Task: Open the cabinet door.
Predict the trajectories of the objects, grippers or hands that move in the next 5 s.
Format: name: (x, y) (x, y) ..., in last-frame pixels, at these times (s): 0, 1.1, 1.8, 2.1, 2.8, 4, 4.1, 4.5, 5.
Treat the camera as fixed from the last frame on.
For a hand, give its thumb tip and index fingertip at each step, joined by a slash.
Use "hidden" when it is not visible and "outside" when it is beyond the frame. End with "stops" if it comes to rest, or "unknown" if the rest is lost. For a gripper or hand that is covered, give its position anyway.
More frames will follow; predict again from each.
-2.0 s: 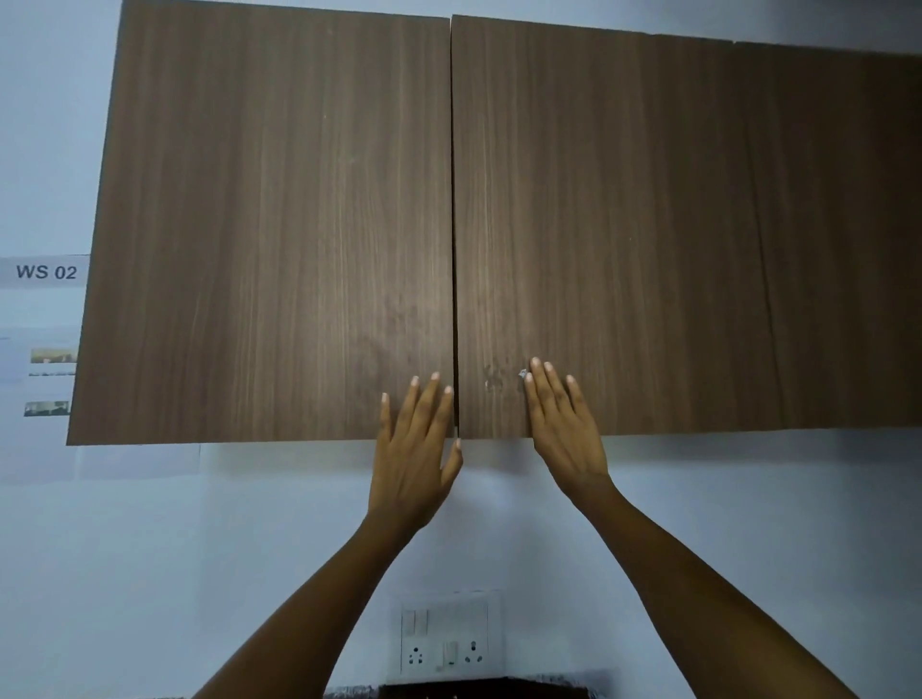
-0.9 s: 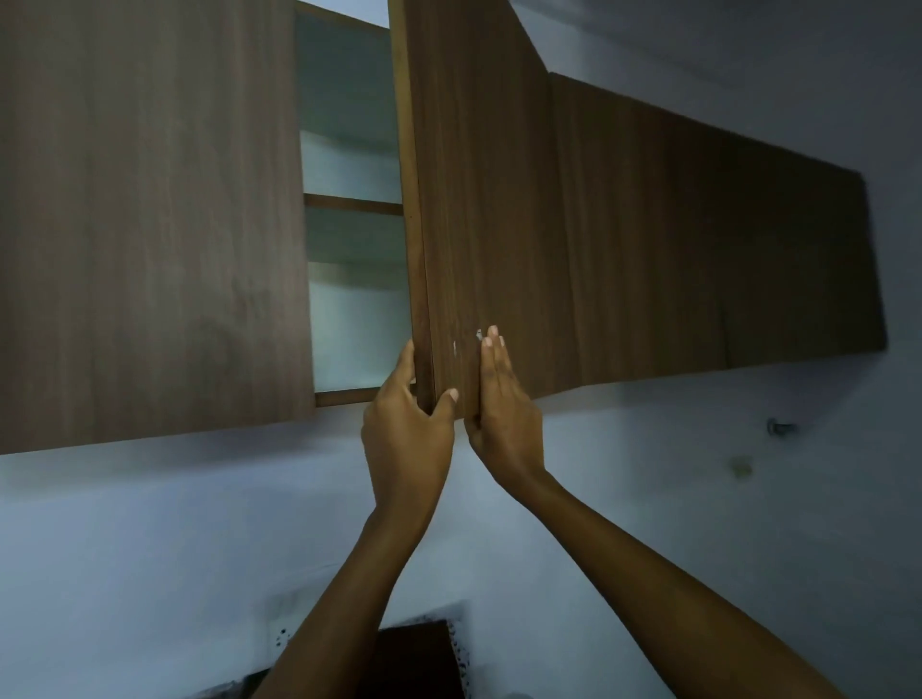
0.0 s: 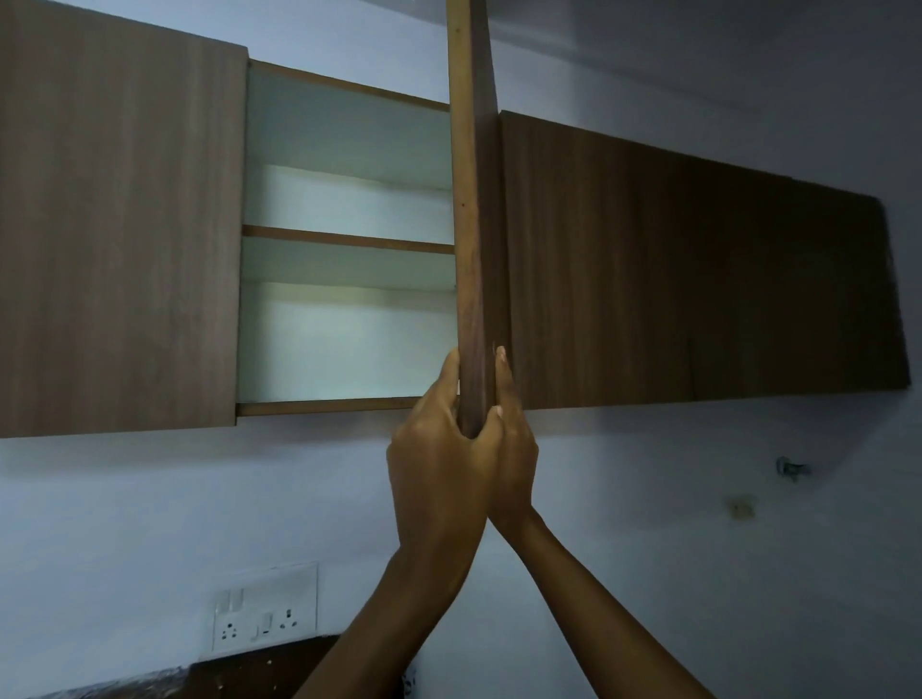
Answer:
wooden cabinet door: (480, 216) (609, 225) (514, 256) stops
wooden cabinet door: (118, 231) (118, 231) (118, 231) (118, 231) (15, 244) outside outside outside outside
left hand: (504, 397)/(451, 337) (797, 410)/(741, 366) (655, 432)/(655, 407) (446, 431)/(455, 418) (184, 423)/(205, 438) (137, 422)/(173, 428) (120, 425)/(160, 432) (31, 436)/(89, 447) outside

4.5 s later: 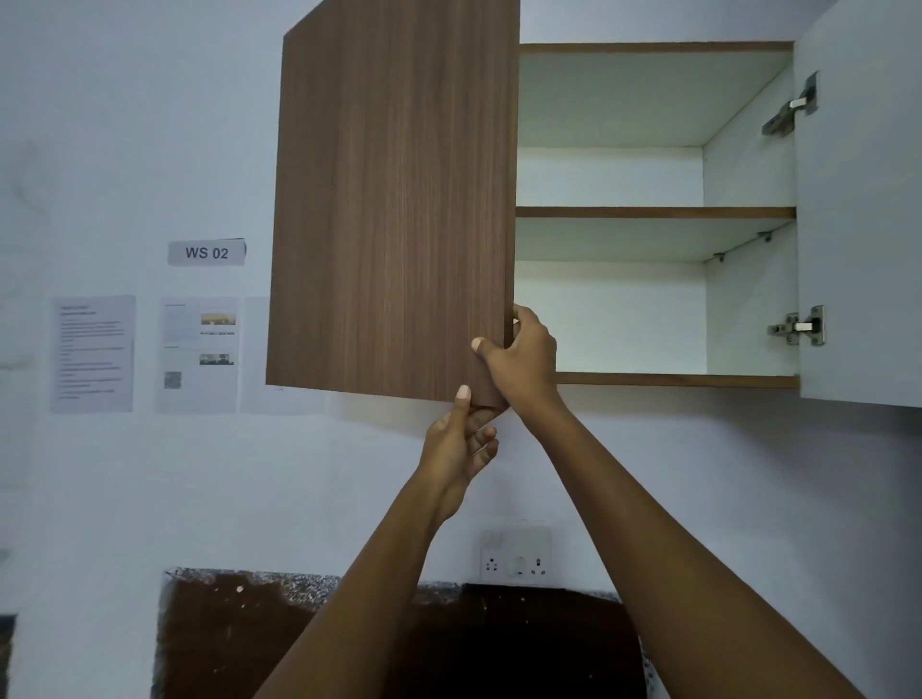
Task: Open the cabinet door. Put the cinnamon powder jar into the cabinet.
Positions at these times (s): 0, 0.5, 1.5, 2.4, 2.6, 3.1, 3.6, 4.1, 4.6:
wooden cabinet door: (396, 195) (314, 171) outside outside outside hidden hidden hidden hidden
left hand: (469, 388)/(492, 400) (346, 394)/(384, 407) outside outside/(33, 506) (31, 656)/(85, 664) outside outside outside outside
right hand: (476, 333)/(503, 308) (341, 322)/(374, 293) outside outside outside/(8, 579) outside outside outside outside

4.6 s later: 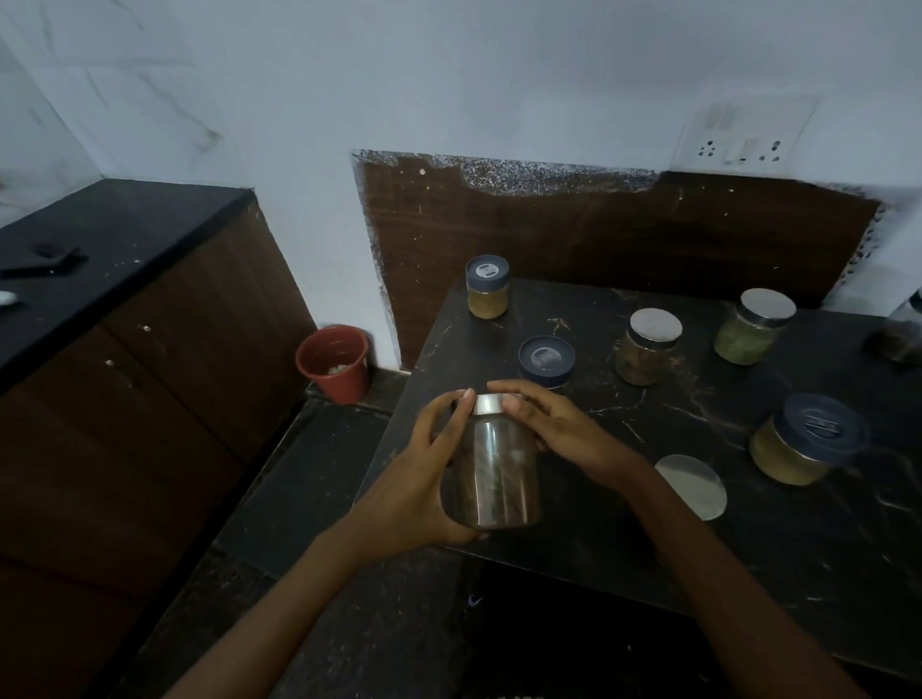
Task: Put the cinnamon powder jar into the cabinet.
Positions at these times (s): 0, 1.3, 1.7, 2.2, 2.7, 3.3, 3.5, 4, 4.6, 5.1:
cinnamon jar with silver lid: (497, 461) (494, 469) (498, 472) (504, 479) (504, 472) (527, 451) (553, 433) (635, 283) outside outside
left hand: (493, 536)/(472, 386) (512, 554)/(476, 382) (513, 565)/(469, 378) (514, 573)/(474, 384) (517, 564)/(478, 379) (533, 532)/(499, 360) (554, 514)/(521, 347) (631, 374)/(595, 196) outside outside
right hand: (502, 400)/(482, 382) (513, 547)/(506, 381) (522, 554)/(508, 384) (524, 560)/(507, 386) (524, 557)/(509, 384) (544, 533)/(541, 357) (575, 517)/(566, 339) (646, 371)/(643, 192) outside outside

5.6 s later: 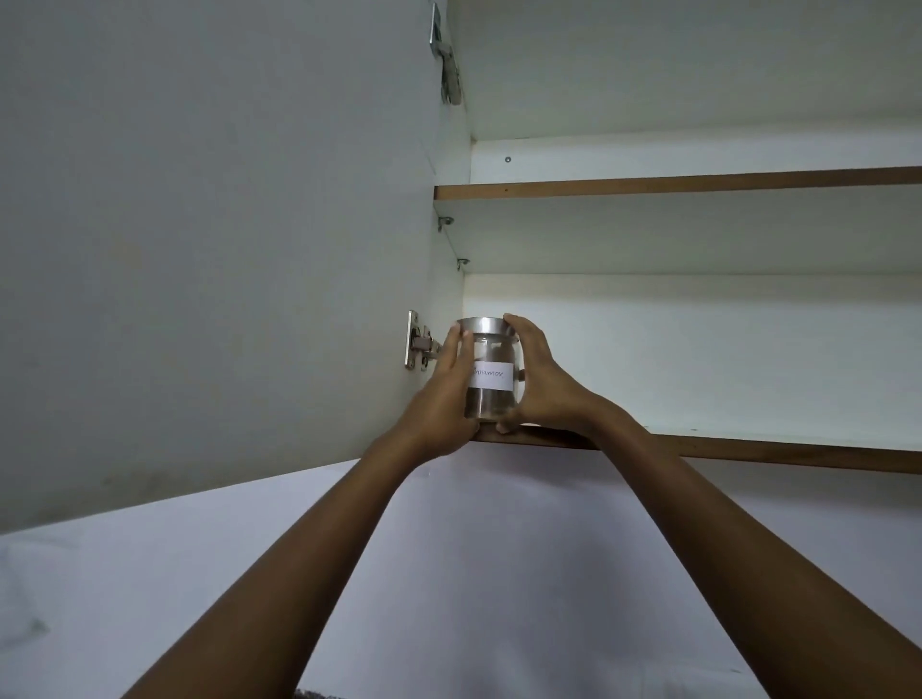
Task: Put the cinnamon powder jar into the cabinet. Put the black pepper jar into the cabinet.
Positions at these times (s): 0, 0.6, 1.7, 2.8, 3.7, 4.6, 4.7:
left hand: (477, 418)/(468, 322) (486, 445)/(450, 365) unknown
right hand: (493, 422)/(504, 319) (475, 412)/(522, 319) unknown

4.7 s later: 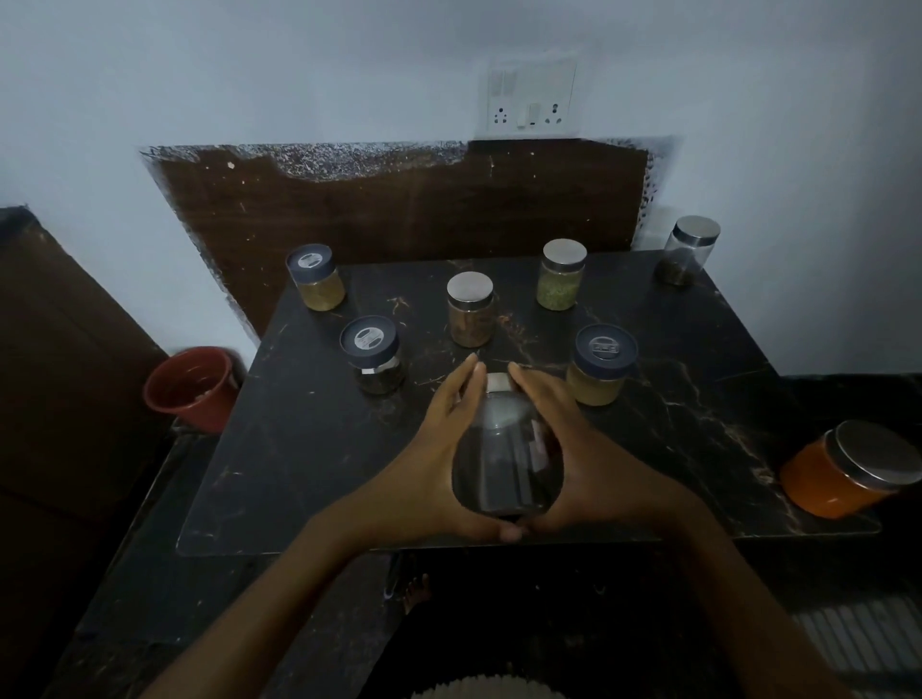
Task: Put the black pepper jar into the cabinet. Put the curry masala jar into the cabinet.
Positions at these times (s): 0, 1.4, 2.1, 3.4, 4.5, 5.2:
black pepper jar with silver lid: (506, 445) (506, 432) (505, 283) outside outside hidden
left hand: (519, 532)/(481, 357) (502, 512)/(476, 351) (502, 372)/(478, 196) outside outside (530, 264)/(547, 265)
right hand: (509, 532)/(506, 361) (531, 516)/(519, 346) (524, 378)/(528, 192) outside outside (587, 268)/(582, 250)

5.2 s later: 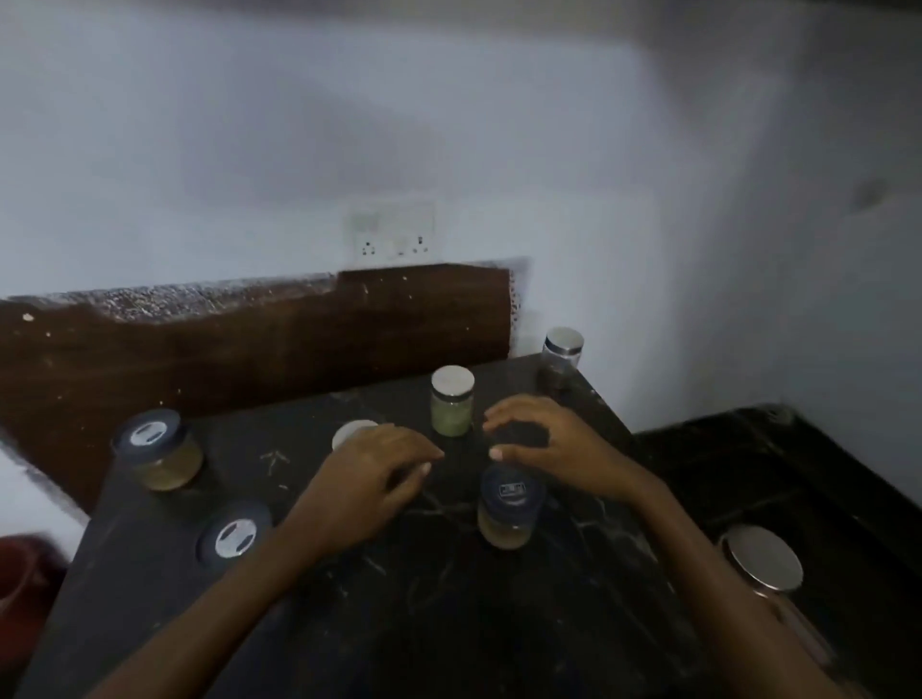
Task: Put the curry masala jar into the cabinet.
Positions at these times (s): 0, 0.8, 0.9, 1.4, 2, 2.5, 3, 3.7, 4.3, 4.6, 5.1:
garam masala jar with dark blue lid: (510, 506) (513, 506) (511, 509) (503, 538) (513, 601) (533, 644) (530, 670) (526, 665) (524, 675) (518, 665) (505, 653)
left hand: (428, 464)/(445, 453) (474, 569)/(493, 498) (468, 572)/(491, 492) (488, 616)/(476, 459) (506, 696)/(471, 514) outside/(494, 542) outside/(494, 563) outside/(463, 565) outside/(479, 566) outside/(460, 559) outside/(445, 543)
right hand: (488, 452)/(479, 428) (502, 531)/(514, 480) (501, 524)/(510, 480) (513, 504)/(504, 475) outside/(541, 514) outside/(538, 546) outside/(530, 556) outside/(543, 557) outside/(522, 559) outside/(535, 557) outside/(520, 545)

